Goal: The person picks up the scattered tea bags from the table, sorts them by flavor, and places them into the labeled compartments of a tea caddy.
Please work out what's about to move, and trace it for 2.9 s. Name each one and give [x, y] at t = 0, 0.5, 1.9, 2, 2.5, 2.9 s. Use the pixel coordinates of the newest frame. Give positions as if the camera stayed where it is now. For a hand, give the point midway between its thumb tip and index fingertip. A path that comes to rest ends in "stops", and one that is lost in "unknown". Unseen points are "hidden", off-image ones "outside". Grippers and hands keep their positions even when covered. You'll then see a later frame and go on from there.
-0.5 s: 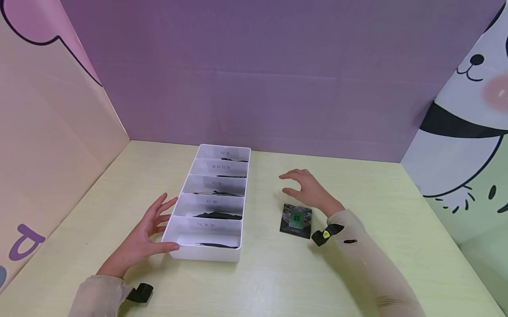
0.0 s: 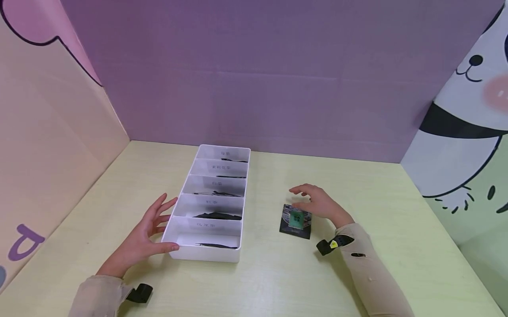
black tea bag with green label: [295, 221] [295, 221] [296, 215] [296, 211] [292, 197] [283, 176]
right hand: [284, 196] [288, 208] [297, 201] [298, 199] [295, 184] [287, 166]

